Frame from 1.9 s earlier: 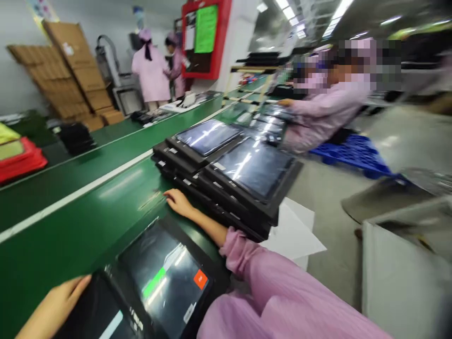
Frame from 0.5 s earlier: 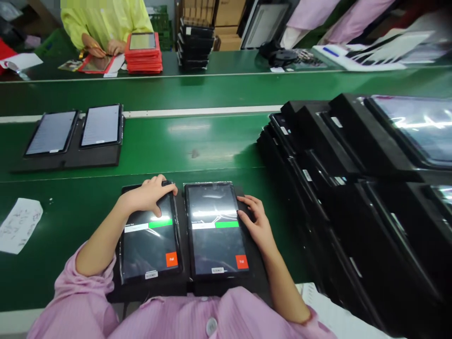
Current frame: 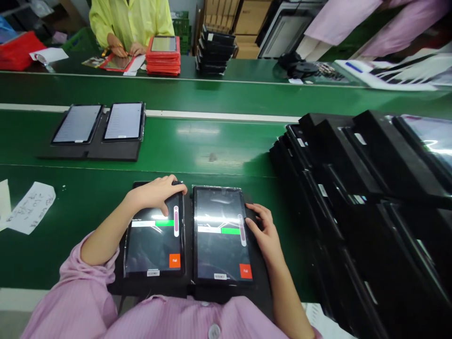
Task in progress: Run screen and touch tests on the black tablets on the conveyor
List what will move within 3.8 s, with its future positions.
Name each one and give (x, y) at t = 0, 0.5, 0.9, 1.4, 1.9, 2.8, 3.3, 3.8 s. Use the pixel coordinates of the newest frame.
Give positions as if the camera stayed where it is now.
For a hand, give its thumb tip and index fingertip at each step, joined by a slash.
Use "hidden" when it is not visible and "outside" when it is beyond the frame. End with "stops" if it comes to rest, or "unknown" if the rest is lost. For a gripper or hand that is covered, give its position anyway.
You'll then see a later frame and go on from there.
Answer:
left hand: (164, 212)/(183, 196) (166, 215)/(181, 181) (166, 214)/(179, 185) (167, 214)/(179, 185) (167, 215)/(179, 185) (166, 214)/(179, 185) (138, 244)/(158, 198) (126, 251)/(120, 217)
right hand: (246, 218)/(246, 207) (246, 217)/(247, 206) (246, 216)/(247, 206) (246, 216)/(247, 206) (246, 216)/(246, 206) (246, 216)/(247, 206) (245, 239)/(242, 224) (214, 274)/(208, 259)

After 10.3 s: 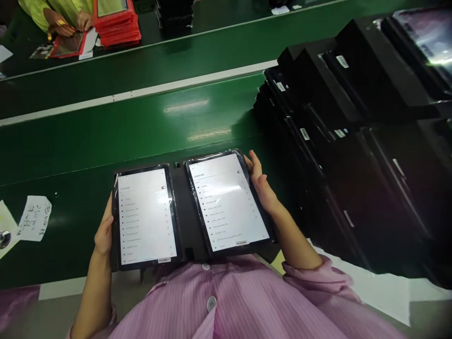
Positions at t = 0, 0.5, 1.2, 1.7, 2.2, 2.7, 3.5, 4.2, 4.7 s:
left hand: (110, 210)/(116, 191) (118, 212)/(118, 194) (114, 219)/(116, 199) (121, 223)/(116, 199) (112, 220)/(116, 200) (122, 214)/(117, 197) (117, 206)/(110, 187) (164, 202)/(167, 181) (151, 192)/(154, 179)
right hand: (266, 174)/(250, 149) (242, 226)/(230, 214) (216, 246)/(206, 222) (253, 233)/(232, 204) (247, 242)/(229, 210) (245, 227)/(230, 202) (237, 215)/(231, 182) (227, 185)/(221, 163) (250, 174)/(239, 161)

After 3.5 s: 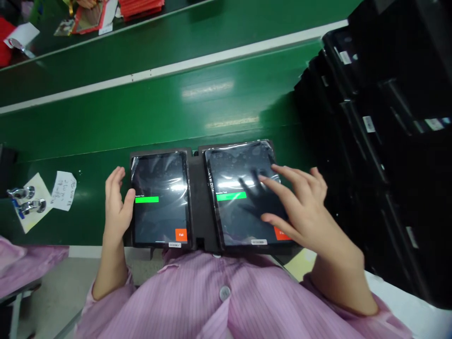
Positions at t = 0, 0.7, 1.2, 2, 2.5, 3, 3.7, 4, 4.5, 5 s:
left hand: (132, 189)/(126, 170) (179, 190)/(183, 169) (166, 178)/(169, 166) (176, 140)/(188, 154) (168, 160)/(186, 154) (175, 148)/(179, 154) (195, 180)/(202, 162) (184, 174)/(201, 161) (162, 162)/(165, 147) (151, 195)/(164, 184)
right hand: (258, 213)/(257, 176) (250, 179)/(246, 154) (280, 169)/(268, 153) (298, 138)/(276, 132) (297, 139)/(276, 135) (299, 140)/(277, 136) (280, 135)/(265, 149) (329, 115)/(275, 136) (279, 149)/(253, 153) (296, 207)/(260, 198)

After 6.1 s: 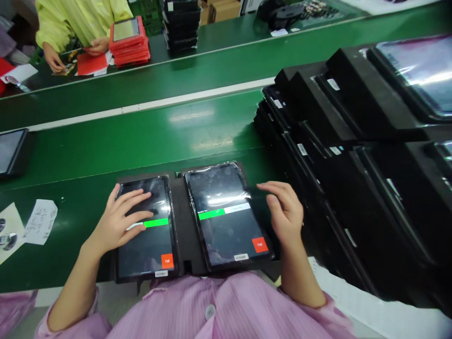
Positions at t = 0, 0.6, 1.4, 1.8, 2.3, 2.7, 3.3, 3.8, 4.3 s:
left hand: (146, 224)/(154, 214) (164, 201)/(171, 198) (166, 204)/(173, 201) (167, 203)/(171, 195) (168, 203)/(172, 195) (167, 204)/(173, 190) (149, 183)/(157, 178) (149, 184)/(156, 178) (149, 184)/(142, 182)
right hand: (264, 195)/(252, 189) (250, 190)/(246, 183) (249, 191)/(248, 185) (248, 191)/(245, 180) (248, 191)/(245, 180) (236, 204)/(244, 180) (250, 193)/(245, 180) stops

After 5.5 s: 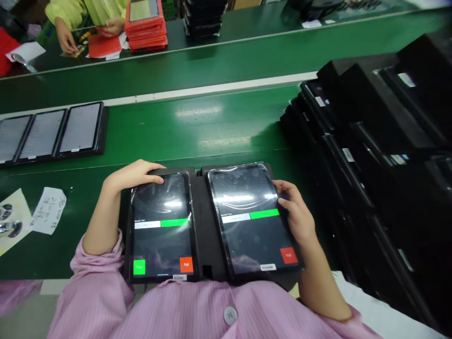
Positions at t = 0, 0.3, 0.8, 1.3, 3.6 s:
left hand: (166, 180)/(169, 174) (166, 180)/(168, 174) (141, 233)/(148, 197) (140, 240)/(143, 202) unknown
right hand: (278, 199)/(273, 184) (277, 198)/(272, 183) (283, 239)/(271, 219) (266, 285)/(249, 273) (265, 161)/(268, 146)

